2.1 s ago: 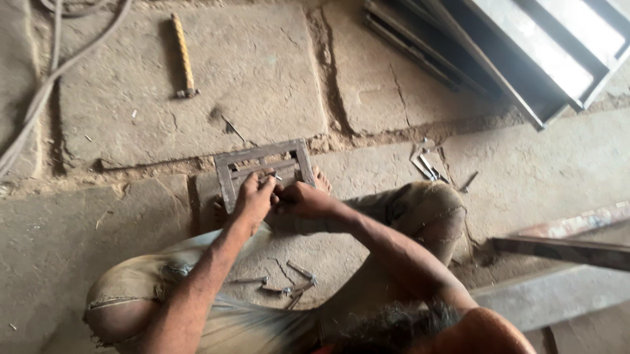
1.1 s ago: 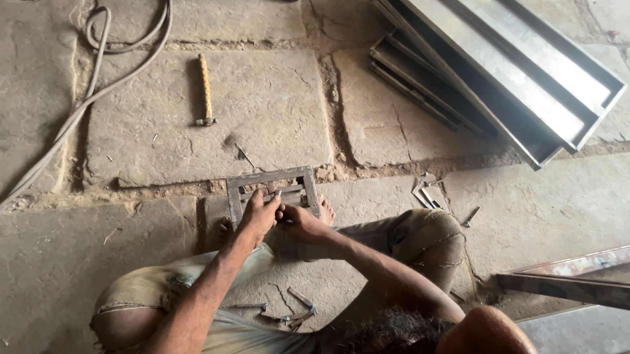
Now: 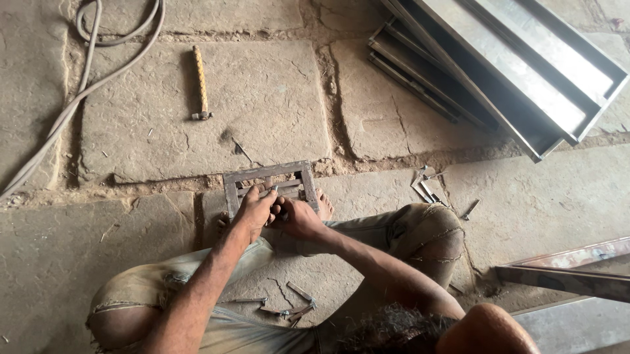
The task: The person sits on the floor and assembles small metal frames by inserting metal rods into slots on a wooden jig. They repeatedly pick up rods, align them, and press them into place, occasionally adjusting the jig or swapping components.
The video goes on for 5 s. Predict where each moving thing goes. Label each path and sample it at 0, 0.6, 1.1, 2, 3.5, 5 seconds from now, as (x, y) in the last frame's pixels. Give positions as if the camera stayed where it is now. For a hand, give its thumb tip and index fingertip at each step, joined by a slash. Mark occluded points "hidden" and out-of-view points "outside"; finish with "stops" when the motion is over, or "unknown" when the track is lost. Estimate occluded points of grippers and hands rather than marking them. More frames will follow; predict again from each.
small flat metal strip with a nut end: (272, 192) (268, 190) (270, 188) (274, 194) (269, 195) (261, 178)
left hand: (274, 194)/(271, 185) (270, 191)/(269, 184) (270, 191)/(271, 185) (276, 186)/(269, 182) (270, 194)/(270, 189) (254, 179)/(262, 179)
right hand: (270, 222)/(275, 213) (272, 221)/(276, 210) (272, 224)/(269, 217) (282, 217)/(276, 210) (263, 224)/(268, 216) (282, 206)/(264, 206)

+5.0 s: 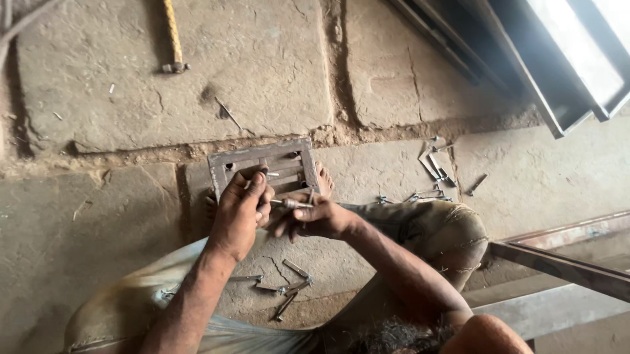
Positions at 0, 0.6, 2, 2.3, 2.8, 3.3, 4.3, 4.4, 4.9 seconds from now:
small flat metal strip with a nut end: (268, 176) (255, 160) (283, 194) (278, 202) (275, 201) (275, 188) (270, 199) (272, 196) (266, 208)
metal T-handle tap wrench: (293, 204) (285, 185) (288, 209) (282, 203) (279, 204) (279, 198) (283, 203) (284, 203) (275, 211)
left hand: (260, 178)/(269, 176) (249, 163)/(254, 166) (286, 194)/(284, 184) (284, 186)/(284, 182) (280, 183)/(283, 183) (275, 187)/(277, 175) stops
right hand: (294, 211)/(271, 206) (309, 217)/(285, 184) (281, 224)/(283, 210) (275, 219)/(284, 208) (275, 215)/(281, 211) (279, 206)/(279, 195) (274, 211)/(282, 192) (276, 211)/(275, 194) (270, 219)/(272, 206)

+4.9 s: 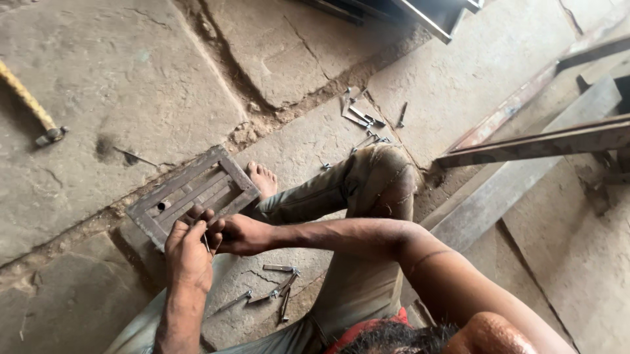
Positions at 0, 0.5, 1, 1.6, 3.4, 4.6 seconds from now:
small flat metal strip with a nut end: (206, 240) (208, 241) (211, 237) hidden hidden (189, 206)
metal T-handle tap wrench: (219, 237) (224, 237) hidden hidden hidden (205, 241)
left hand: (201, 219)/(200, 207) (204, 224)/(200, 212) (204, 223)/(201, 211) (261, 265)/(263, 256) (259, 226)/(242, 197) (196, 214)/(199, 205)
right hand: (216, 248)/(214, 235) (223, 252)/(221, 235) (241, 224)/(242, 216) (434, 26)/(444, 24) unknown

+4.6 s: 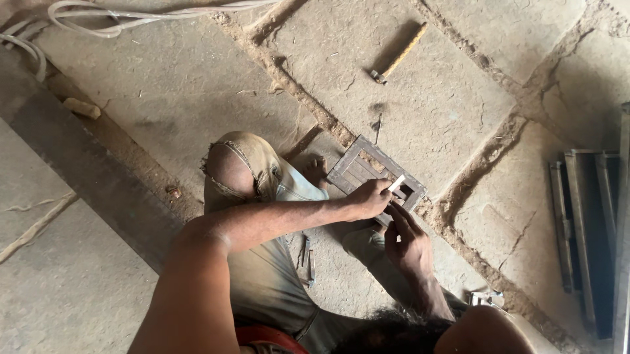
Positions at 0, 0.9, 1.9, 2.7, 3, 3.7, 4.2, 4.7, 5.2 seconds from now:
small flat metal strip with a nut end: (395, 185) (397, 188) (398, 185) (396, 214) (403, 212) (408, 222) (396, 212) (414, 235) (414, 211)
metal T-handle tap wrench: (396, 209) (395, 209) (402, 211) (409, 230) (422, 224) (416, 230) (405, 231) (413, 231) (420, 232)
left hand: (391, 192)/(394, 192) (392, 195)/(392, 199) (396, 191)/(390, 192) (396, 209)/(401, 193) (405, 225)/(406, 192) (421, 234)/(417, 218) (416, 190)/(410, 192) (424, 245)/(415, 235) (430, 222)/(425, 208)
right hand: (395, 224)/(392, 204) (396, 219)/(391, 207) (403, 211)/(398, 203) (405, 219)/(402, 216) (414, 218)/(415, 219) (414, 233)/(410, 227) (405, 239)/(405, 226) (403, 243)/(405, 230) (410, 234)/(413, 224)

